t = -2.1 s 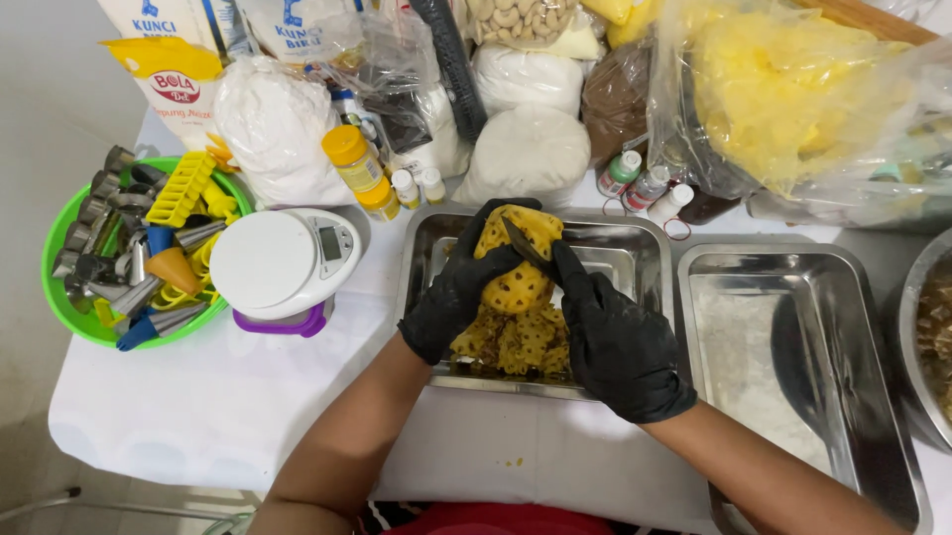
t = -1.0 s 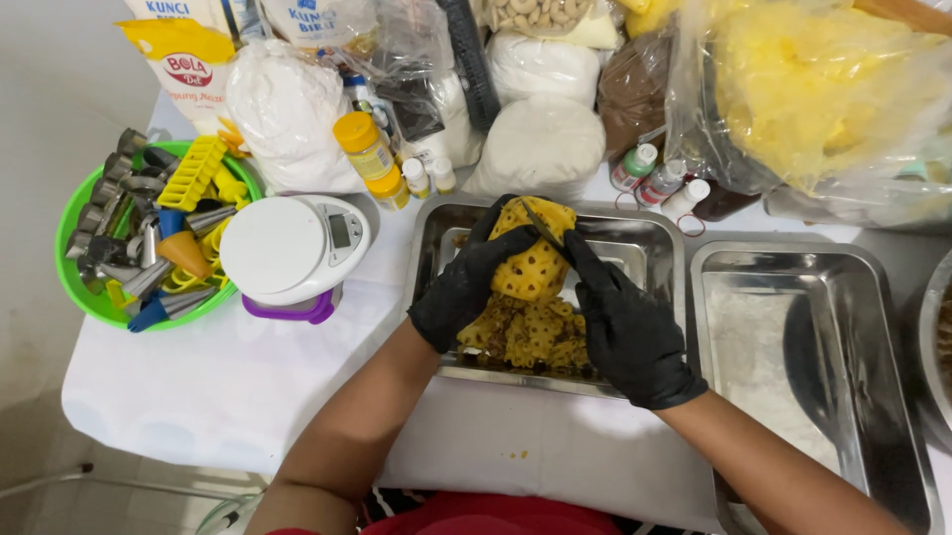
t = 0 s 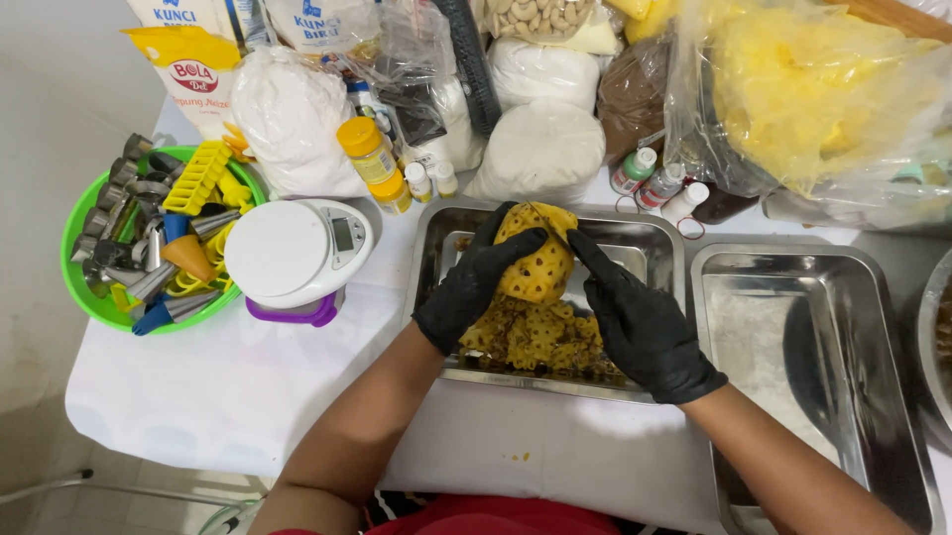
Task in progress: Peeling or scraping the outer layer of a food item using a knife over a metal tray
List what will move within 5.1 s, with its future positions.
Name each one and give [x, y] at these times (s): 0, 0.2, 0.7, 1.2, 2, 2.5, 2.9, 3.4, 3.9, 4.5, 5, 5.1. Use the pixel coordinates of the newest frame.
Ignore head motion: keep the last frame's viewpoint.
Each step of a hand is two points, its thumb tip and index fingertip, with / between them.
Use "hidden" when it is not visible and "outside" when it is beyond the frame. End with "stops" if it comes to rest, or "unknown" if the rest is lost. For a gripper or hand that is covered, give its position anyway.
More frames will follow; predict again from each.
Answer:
knife with wooden handle: [565, 244] [569, 247] [586, 254] [634, 234] [573, 238] [572, 238] [565, 238] [564, 236] [571, 238] [559, 268] [556, 258] [552, 252]
left hand: [562, 233]/[532, 197] [559, 234]/[531, 198] [554, 239]/[531, 200] [558, 257]/[541, 192] [574, 265]/[540, 198] [581, 260]/[537, 196] [571, 256]/[533, 196] [574, 263]/[533, 197] [577, 266]/[535, 198] [560, 256]/[531, 196] stops
right hand: [589, 300]/[580, 249] [596, 300]/[587, 249] [616, 292]/[596, 250] [652, 294]/[645, 242] [602, 269]/[602, 244] [595, 275]/[596, 249] [599, 282]/[598, 249] [602, 286]/[596, 244] [595, 281]/[594, 241] [592, 321]/[592, 275] [594, 316]/[586, 281] [590, 306]/[582, 272]

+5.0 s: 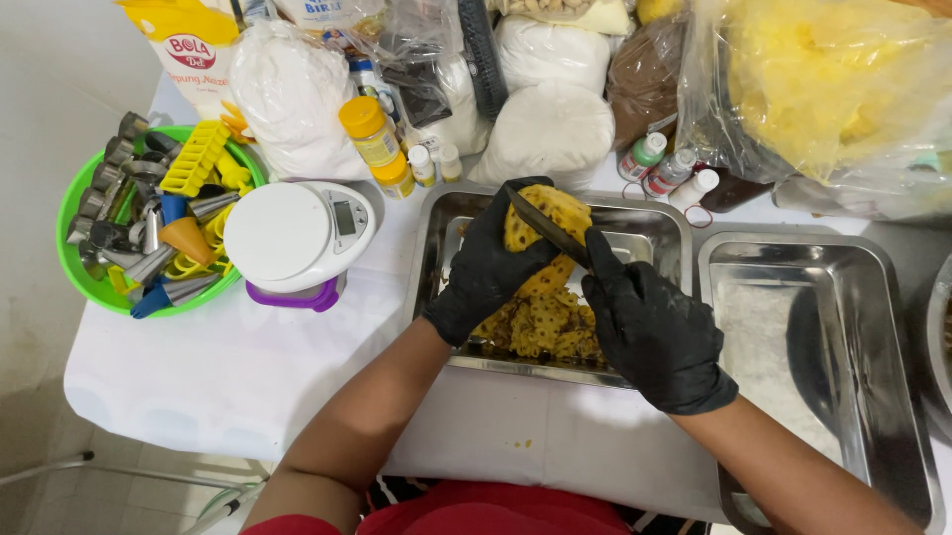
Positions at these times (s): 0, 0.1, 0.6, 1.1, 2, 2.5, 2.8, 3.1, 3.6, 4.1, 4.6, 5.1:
knife with wooden handle: [561, 239] [557, 233] [554, 233] [555, 227] [609, 211] [573, 237] [565, 244] [571, 239] [580, 224] [621, 211] [623, 204] [562, 237]
left hand: [566, 242]/[536, 177] [562, 236]/[533, 175] [559, 235]/[531, 175] [575, 257]/[538, 183] [568, 238]/[546, 177] [564, 255]/[534, 169] [574, 257]/[544, 173] [576, 256]/[547, 176] [575, 253]/[547, 179] [559, 213]/[524, 172] [529, 188]/[553, 179] [551, 218]/[547, 188]
right hand: [598, 298]/[591, 263] [595, 289]/[587, 253] [591, 290]/[584, 257] [592, 288]/[586, 251] [619, 263]/[613, 236] [597, 270]/[601, 233] [593, 275]/[604, 232] [584, 266]/[589, 229] [598, 270]/[610, 221] [630, 287]/[628, 226] [608, 270]/[622, 232] [595, 294]/[608, 257]

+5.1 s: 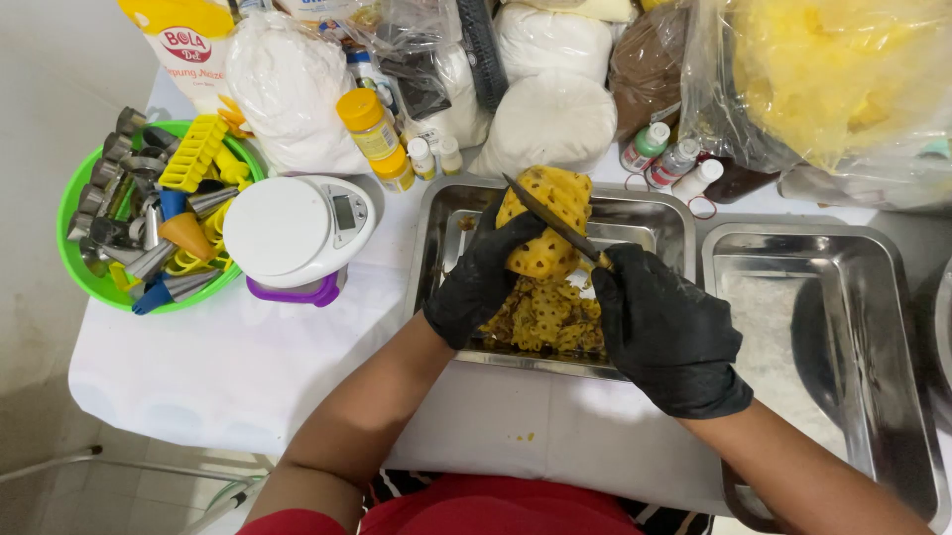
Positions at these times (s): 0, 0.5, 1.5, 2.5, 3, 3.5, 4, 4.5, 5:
knife with wooden handle: [564, 230] [555, 224] [561, 229] [559, 221] [559, 222] [568, 223] [586, 211] [585, 211] [571, 204]
left hand: [552, 212]/[549, 180] [546, 215]/[536, 179] [544, 210]/[523, 166] [534, 214]/[530, 181] [545, 220]/[536, 181] [524, 220]/[526, 197] [543, 213]/[544, 190] [551, 212]/[550, 179] [562, 222]/[540, 175]
right hand: [597, 288]/[610, 251] [595, 281]/[603, 246] [600, 287]/[612, 252] [599, 288]/[609, 246] [598, 275]/[610, 236] [605, 287]/[624, 234] [626, 258]/[621, 232] [621, 252]/[631, 228] [598, 239]/[601, 230]

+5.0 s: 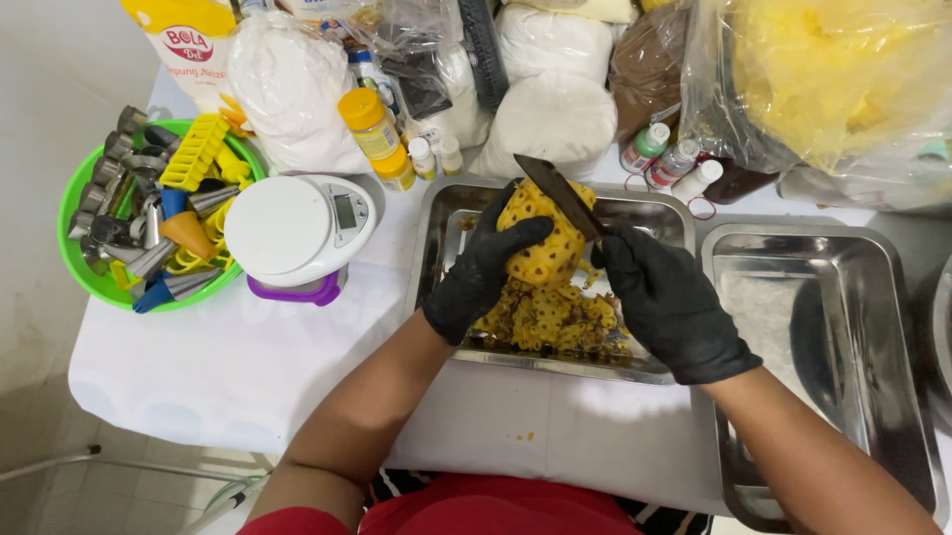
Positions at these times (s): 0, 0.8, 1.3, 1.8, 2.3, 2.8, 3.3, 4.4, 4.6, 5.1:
knife with wooden handle: [570, 205] [605, 219] [684, 176] [627, 189] [596, 193] [591, 188] [585, 183] [581, 200] stops
left hand: [560, 223]/[538, 176] [565, 222]/[536, 169] [539, 219]/[537, 178] [524, 199]/[556, 182] [574, 223]/[560, 183] [573, 223]/[552, 175] [591, 239]/[560, 177] [580, 228]/[552, 174] [580, 226]/[553, 175] [584, 232]/[557, 183]
right hand: [596, 240]/[599, 231] [633, 262]/[631, 263] [669, 222]/[667, 228] [592, 252]/[619, 234] [580, 258]/[610, 202] [609, 256]/[619, 216] [599, 249]/[607, 217] [600, 258]/[603, 214] [606, 261]/[606, 212] [607, 257]/[616, 217]

